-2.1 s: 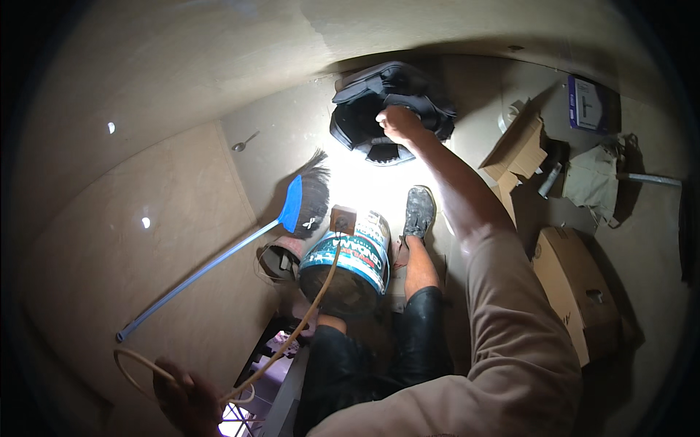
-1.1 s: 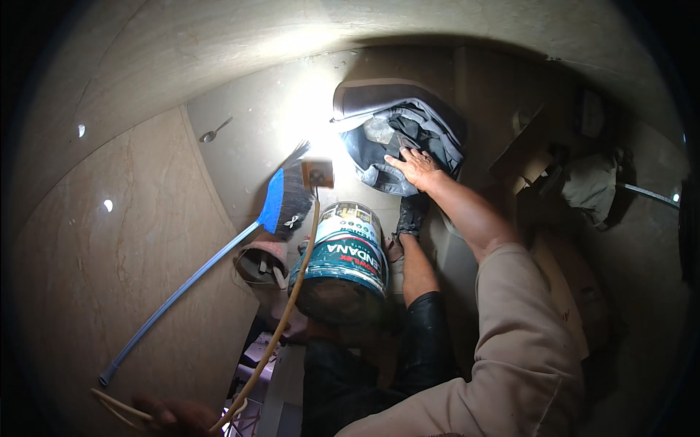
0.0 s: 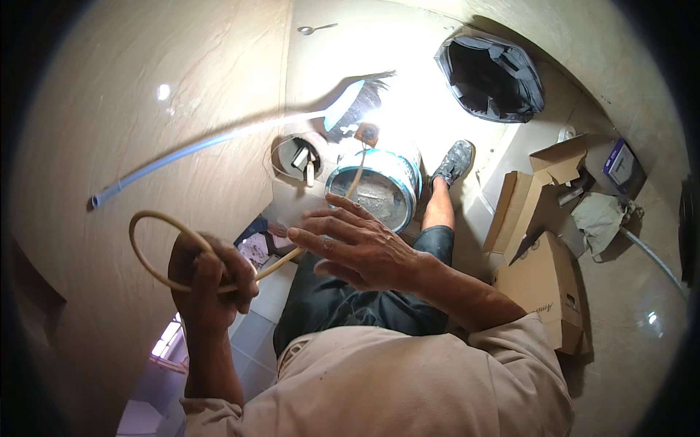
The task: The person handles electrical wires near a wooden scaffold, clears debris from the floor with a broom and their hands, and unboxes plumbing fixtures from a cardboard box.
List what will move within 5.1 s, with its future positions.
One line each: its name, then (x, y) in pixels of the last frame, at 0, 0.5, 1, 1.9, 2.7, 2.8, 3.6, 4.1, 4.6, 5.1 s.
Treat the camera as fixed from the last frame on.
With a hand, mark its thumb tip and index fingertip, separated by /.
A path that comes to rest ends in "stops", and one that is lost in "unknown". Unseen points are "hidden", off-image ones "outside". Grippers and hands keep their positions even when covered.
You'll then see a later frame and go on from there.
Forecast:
work light with beige cord and orange socket: (366, 135) (376, 257) (269, 342) (131, 294) (128, 279) (131, 273) (115, 277) (132, 294) (117, 326) (133, 335)
blue broom: (254, 128) (254, 128) (254, 128) (254, 128) (263, 90) (262, 90) (257, 103) (258, 111) (241, 117) (235, 119)
left hand: (205, 252)/(221, 248) (302, 317)/(296, 265) (202, 325)/(216, 309) (101, 277)/(105, 272) (108, 166)/(114, 161) (107, 167)/(110, 164) (84, 246)/(82, 220) (88, 273)/(76, 224) (76, 278)/(73, 252) (74, 293)/(72, 272)
right hand: (325, 261)/(297, 234) (330, 309)/(313, 303) (271, 326)/(257, 321) (113, 280)/(93, 248) (78, 251)/(70, 221) (74, 246)/(70, 213) (79, 248)/(85, 245) (83, 253)/(89, 250) (81, 299)/(77, 272) (79, 301)/(80, 295)

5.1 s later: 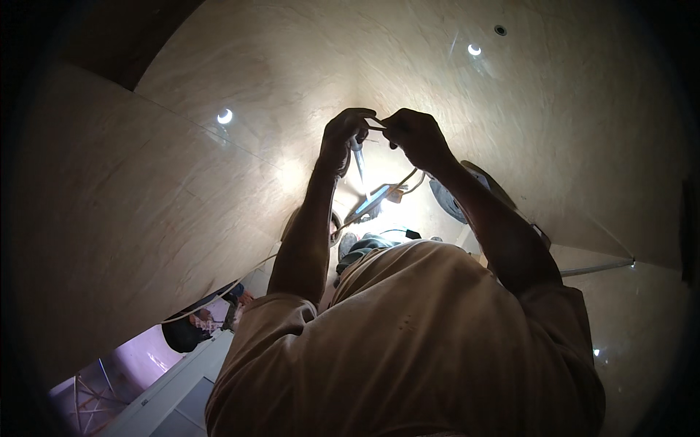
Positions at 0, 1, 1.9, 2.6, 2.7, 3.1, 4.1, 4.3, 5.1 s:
work light with beige cord and orange socket: (395, 194) (383, 190) (393, 177) (394, 132) (391, 132) (390, 136) (393, 105) (386, 99) (379, 82)
blue broom: (360, 166) (366, 164) (371, 150) (369, 131) (370, 132) (378, 131) (381, 106) (371, 105) (368, 106)
left hand: (358, 118)/(371, 115) (336, 110)/(360, 126) (367, 95)/(375, 102) (358, 56)/(367, 57) (363, 60)/(376, 63) (373, 55)/(385, 54) (359, 30)/(344, 24) (332, 88)/(329, 85) (327, 291)/(327, 290)
right hand: (389, 130)/(388, 130) (370, 133)/(375, 138) (392, 121)/(388, 107) (385, 87)/(382, 83) (387, 84)/(384, 78) (384, 72)/(382, 65) (382, 30)/(381, 32) (371, 21)/(374, 24) (362, 28)/(383, 19)

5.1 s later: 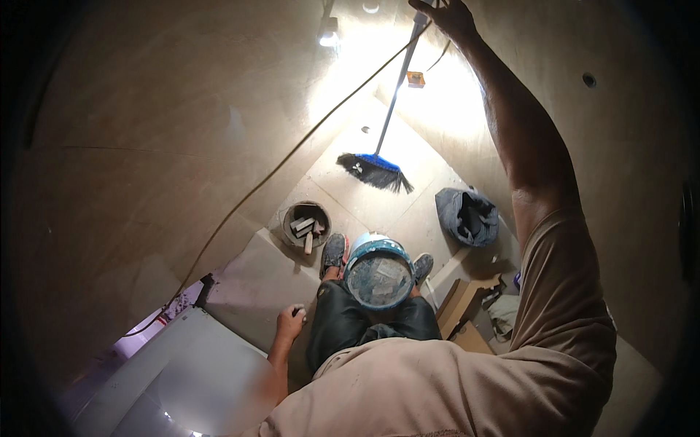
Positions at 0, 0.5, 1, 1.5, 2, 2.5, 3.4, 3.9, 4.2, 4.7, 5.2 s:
large cardboard box with white basin: (472, 339) (472, 339) (472, 339) (472, 339) (472, 339) (460, 372) (457, 385) (461, 384) (460, 382) (472, 358) (481, 346)
left hand: (302, 311)/(303, 309) (279, 273)/(280, 271) (268, 278)/(265, 279) (379, 206)/(374, 200) (260, 218)/(245, 211) (325, 374)/(316, 368) (488, 376)/(494, 367) (493, 371)/(492, 366) (491, 362)/(490, 357) (473, 326)/(474, 323) (459, 298)/(451, 281)
right hand: (413, 5)/(445, 0) (503, 197)/(519, 196) (348, 414)/(345, 415) (311, 400)/(308, 399) (391, 421)/(388, 424) (421, 409)/(419, 406) (400, 414)/(400, 413) (416, 415)/(412, 413) (423, 413)/(419, 411) (468, 392)/(468, 390) (493, 388)/(493, 389)

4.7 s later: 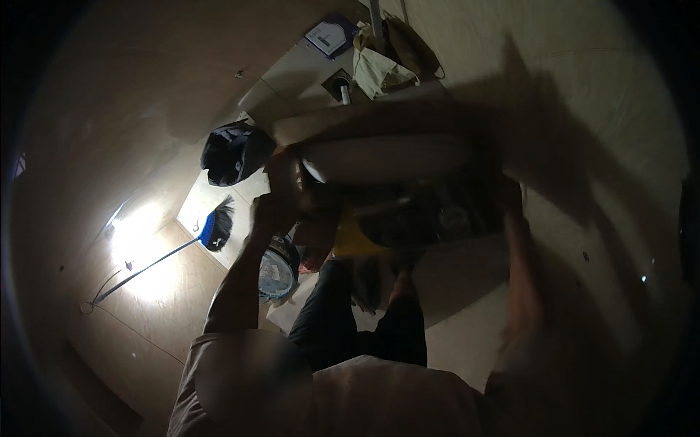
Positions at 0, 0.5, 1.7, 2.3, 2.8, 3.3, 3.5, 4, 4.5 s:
large cardboard box with white basin: (388, 180) (368, 160) (338, 152) stops
chrome drain trap in black and yellow package: (416, 222) (416, 222) (410, 190) (528, 237) (571, 269) (568, 238) (548, 217) (542, 277) (521, 173)
left hand: (286, 210)/(280, 213) (258, 223)/(246, 227) (294, 294)/(311, 282) (379, 384)/(372, 331) (406, 431)/(426, 384) (391, 413)/(420, 367) (405, 381)/(425, 338) (327, 304)/(329, 304) (338, 286)/(327, 277)
right hand: (486, 179)/(490, 174) (500, 127)/(512, 121) (484, 269)/(477, 228) (625, 378)/(648, 306) unknown

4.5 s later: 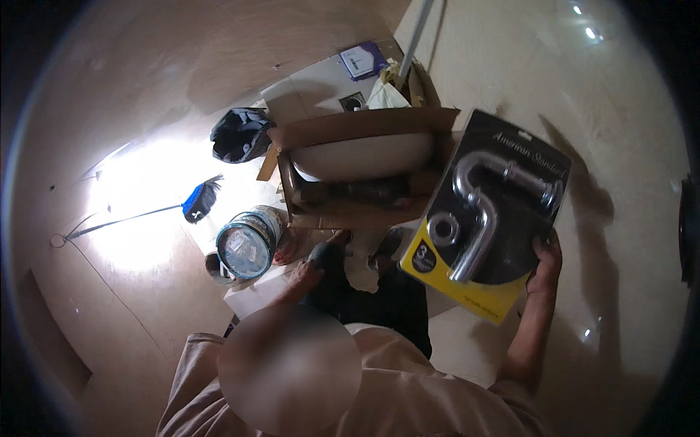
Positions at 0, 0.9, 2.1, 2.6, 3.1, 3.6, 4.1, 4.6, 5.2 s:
chrome drain trap in black and yellow package: (487, 215) (321, 83) hidden (283, 114) stops
small green and brown taped box: hidden (306, 193) (306, 193) (312, 193) (354, 220) (388, 320) (382, 378) (372, 412) (355, 415)
left hand: (323, 274)/(313, 265) (356, 269)/(336, 272) (358, 268)/(340, 271) (358, 266)/(340, 269) (340, 259)/(337, 245) (422, 330)/(367, 284) (404, 356)/(366, 352) (387, 390)/(359, 389) (376, 392)/(345, 390)
right hand: (535, 236)/(538, 219) (331, 74)/(335, 75) unknown

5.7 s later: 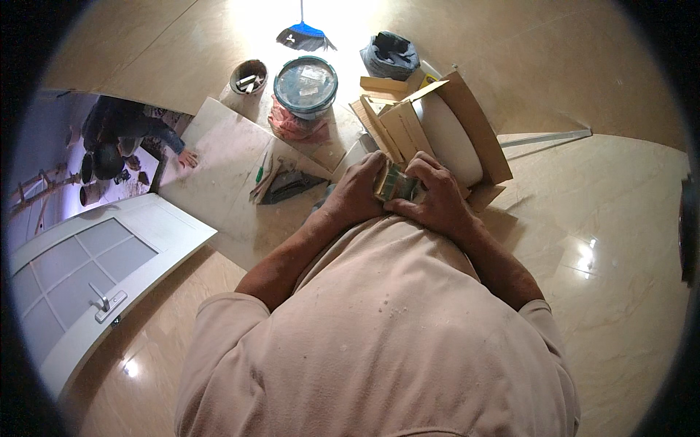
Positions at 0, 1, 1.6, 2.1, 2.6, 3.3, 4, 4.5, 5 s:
small green and brown taped box: (396, 184) (380, 177) (389, 193) (385, 212) (352, 267) (322, 281) (317, 265) (258, 199) (242, 173)
utility knife: hidden hidden hidden hidden hidden (278, 161) (275, 167) (236, 193) (229, 198)
left hand: (399, 202)/(387, 171) (390, 203)/(373, 172) (391, 212)/(382, 195) (390, 201)/(388, 201) (346, 243)/(346, 245) (301, 255)/(309, 259) (292, 250)/(301, 248) (244, 203)/(220, 193) (231, 202)/(203, 192)
right hand: (392, 201)/(411, 181) (379, 189)/(395, 179) (384, 222)/(408, 205) (393, 205)/(393, 202) (363, 210)/(369, 214) (278, 164)/(287, 159) (273, 165)/(276, 165) (244, 196)/(236, 187) (235, 202)/(228, 191)

